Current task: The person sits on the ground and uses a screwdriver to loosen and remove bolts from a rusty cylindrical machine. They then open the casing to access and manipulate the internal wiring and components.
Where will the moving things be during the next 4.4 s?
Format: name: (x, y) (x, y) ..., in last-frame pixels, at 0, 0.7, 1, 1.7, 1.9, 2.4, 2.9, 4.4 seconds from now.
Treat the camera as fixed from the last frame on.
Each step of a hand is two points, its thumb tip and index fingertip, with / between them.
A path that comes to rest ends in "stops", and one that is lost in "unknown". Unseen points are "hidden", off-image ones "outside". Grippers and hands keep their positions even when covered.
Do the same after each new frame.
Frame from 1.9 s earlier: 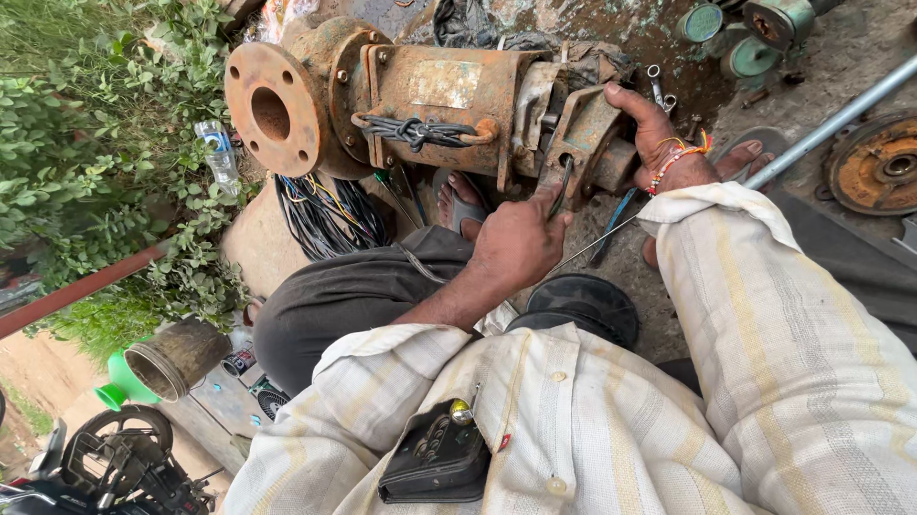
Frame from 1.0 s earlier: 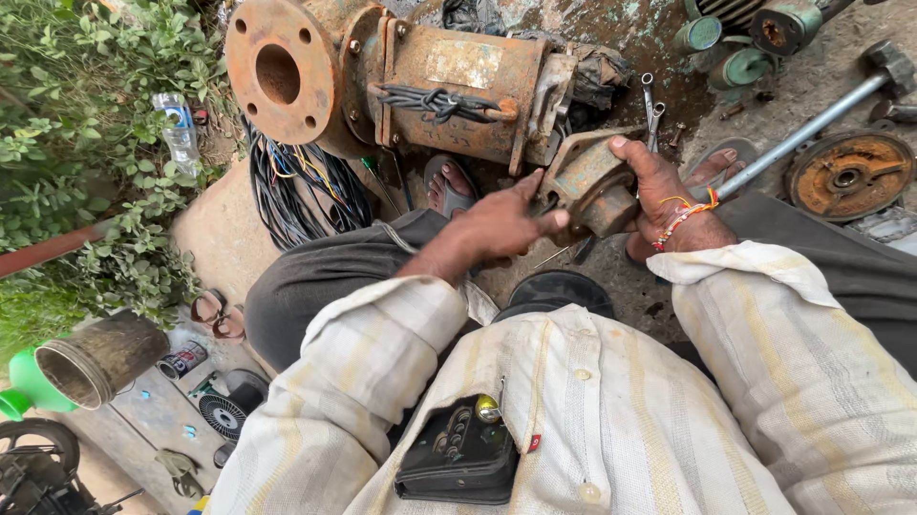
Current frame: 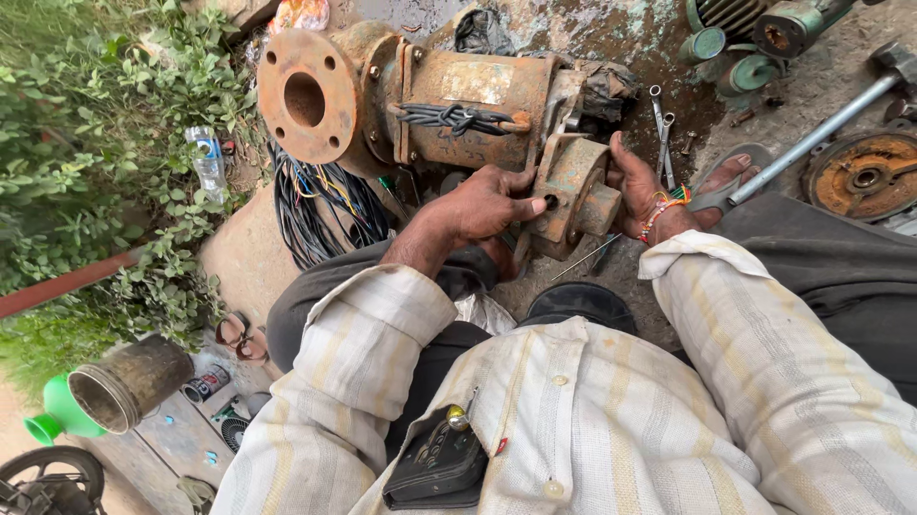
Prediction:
rusty metal end cover: (576, 193) (553, 212) (504, 212) (530, 224) (540, 220) (563, 209) stops
left hand: (546, 205)/(550, 190) (474, 230)/(463, 225) (437, 197)/(443, 183) (487, 182)/(481, 162) (518, 160)/(520, 134) (467, 63)/(425, 40) (474, 69)/(422, 49) (501, 101)/(437, 81)
right hand: (621, 130)/(580, 151) (591, 149)/(561, 162) (552, 174)/(544, 180) (535, 247)/(555, 223) (550, 236)/(550, 221) (524, 189)/(532, 187) (505, 185)/(526, 174) (511, 115)/(527, 151)

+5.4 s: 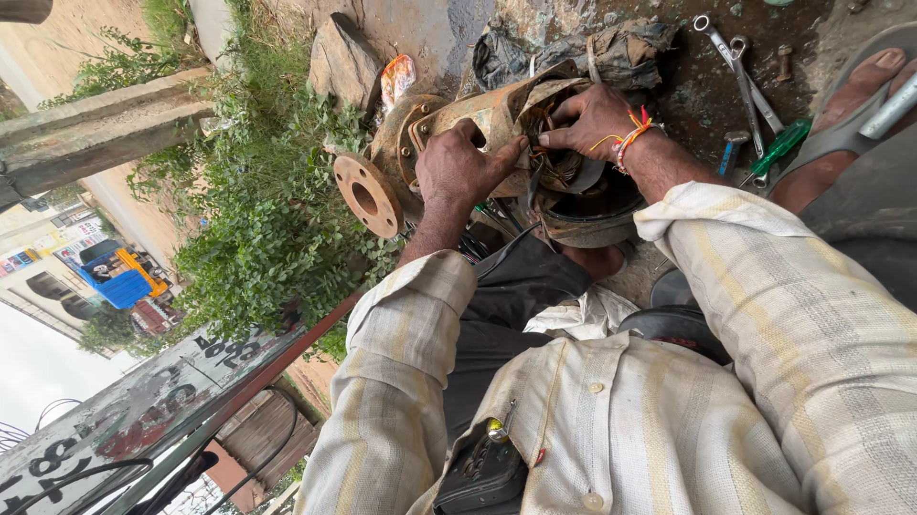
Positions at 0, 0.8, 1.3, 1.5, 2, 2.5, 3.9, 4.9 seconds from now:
right hand: (538, 141)/(550, 122) (533, 142)/(547, 137) (529, 139)/(554, 140) (532, 138)/(555, 140) (600, 127)/(593, 118) (585, 137)/(584, 110) (577, 149)/(567, 123) (548, 163)/(565, 135)

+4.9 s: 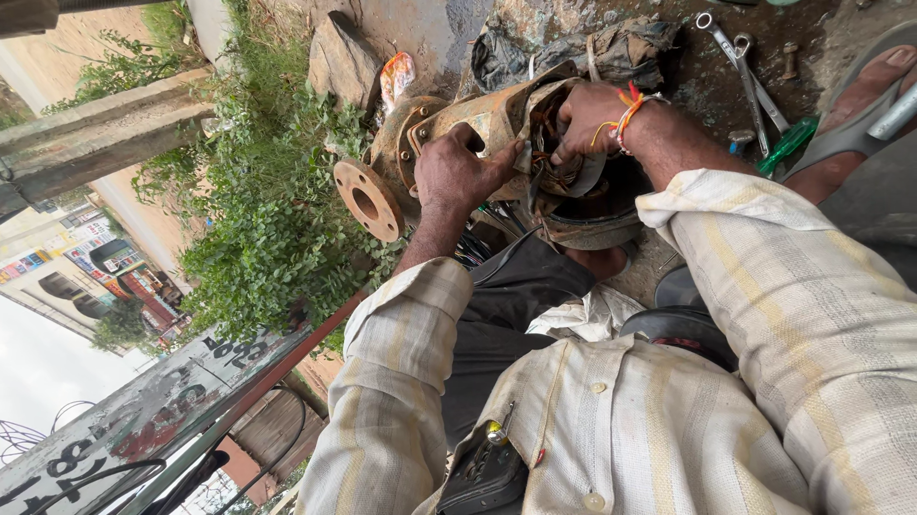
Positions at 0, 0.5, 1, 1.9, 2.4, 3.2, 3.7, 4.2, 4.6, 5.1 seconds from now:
wide translucent insulation strip: (589, 175) (593, 134) (596, 91) (595, 108) (590, 109) (597, 128) (596, 151) (595, 139) (597, 123) (589, 170)
left hand: (519, 147)/(475, 151) (528, 137)/(482, 144) (534, 129)/(488, 134) (524, 139)/(479, 145) (519, 140)/(474, 146) stops
right hand: (551, 163)/(567, 133) (570, 175)/(588, 161) (583, 159)/(590, 148) (577, 171)/(599, 148) (567, 179)/(597, 156) (566, 198)/(597, 176) (572, 189)/(595, 169) (575, 167)/(604, 154) (569, 178)/(605, 154) (587, 120)/(581, 95)

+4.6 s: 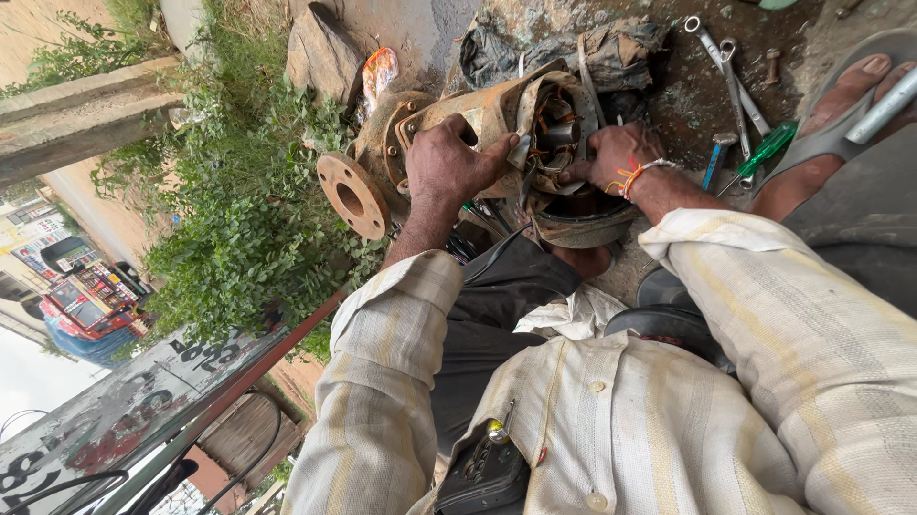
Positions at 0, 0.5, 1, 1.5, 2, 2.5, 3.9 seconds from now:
wide translucent insulation strip: (585, 126) (578, 171) (576, 173) (574, 173) (572, 180) (579, 166) (619, 105)
left hand: (512, 140)/(468, 144) (508, 146)/(463, 147) (507, 143)/(461, 148) (512, 143)/(463, 150) (529, 154)/(467, 156) (515, 145)/(474, 149) (503, 90)/(483, 124)
right hand: (557, 179)/(591, 156) (575, 123)/(569, 98) (563, 133)/(562, 98) (531, 119)/(524, 92) (542, 129)/(545, 112) (523, 122)/(546, 104) (679, 96)/(687, 85)

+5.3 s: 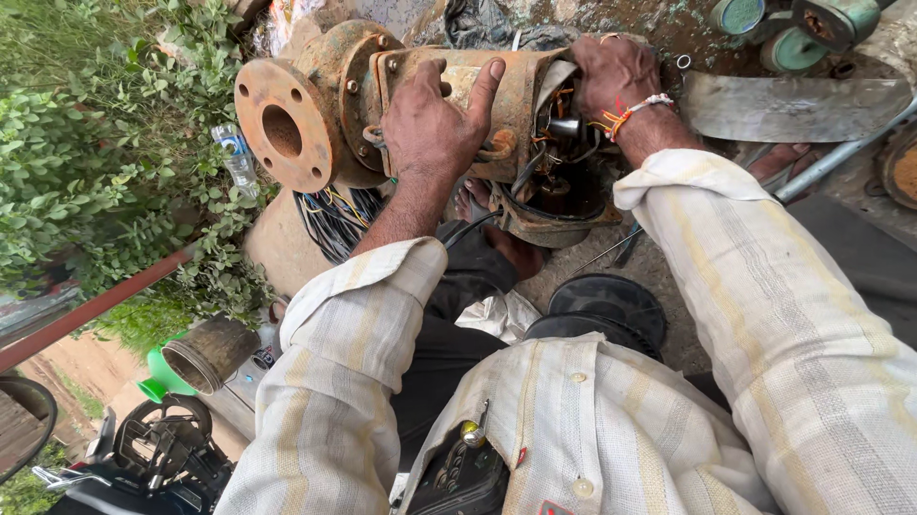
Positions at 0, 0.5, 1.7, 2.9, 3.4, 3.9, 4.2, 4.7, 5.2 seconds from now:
stained white insulation strip: (555, 79) (582, 109) (567, 167) (656, 261) outside hidden hidden hidden hidden
left hand: (496, 72)/(443, 87) (497, 69)/(444, 91) (517, 48)/(457, 65) (536, 30)/(478, 49) (531, 26)/(478, 51) (505, 42)/(452, 48) (486, 53)/(435, 60) (457, 68)/(411, 75) (452, 69)/(408, 79)
right hand: (586, 65)/(582, 59) (634, 103)/(643, 82) (597, 161)/(619, 162) (753, 256)/(765, 272) outside (859, 153)/(911, 130) (572, 186)/(566, 172) (527, 151)/(523, 146) (509, 156)/(512, 160)

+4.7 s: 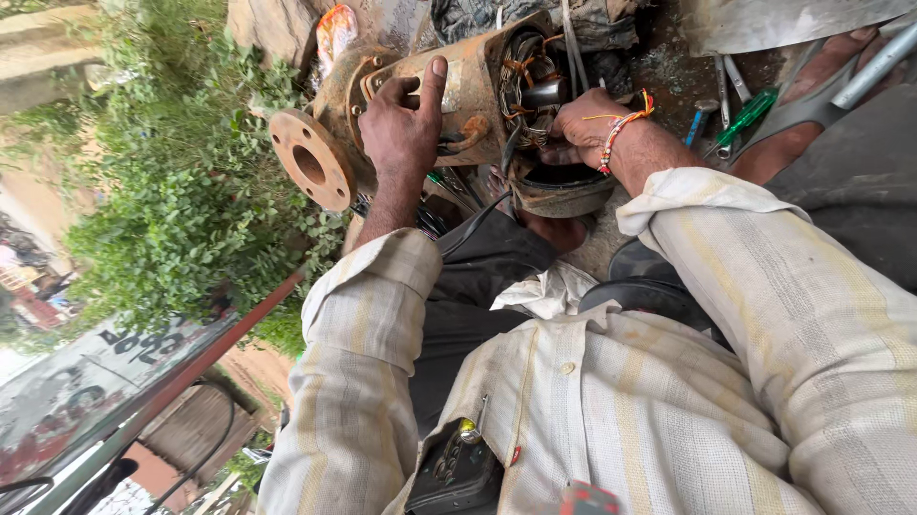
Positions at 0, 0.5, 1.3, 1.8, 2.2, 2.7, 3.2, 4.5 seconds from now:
left hand: (440, 69)/(411, 85) (435, 72)/(408, 90) (434, 80)/(411, 98) (436, 78)/(410, 96) (451, 71)/(421, 88) (451, 70)/(421, 88) (448, 75)/(418, 94) (478, 29)/(469, 51)
right hand: (543, 125)/(540, 119) (529, 134)/(532, 137) (540, 151)/(545, 124) (547, 149)/(573, 125) (543, 152)/(571, 134) (577, 78)/(583, 45) (538, 82)/(530, 41) (712, 137)/(766, 85)

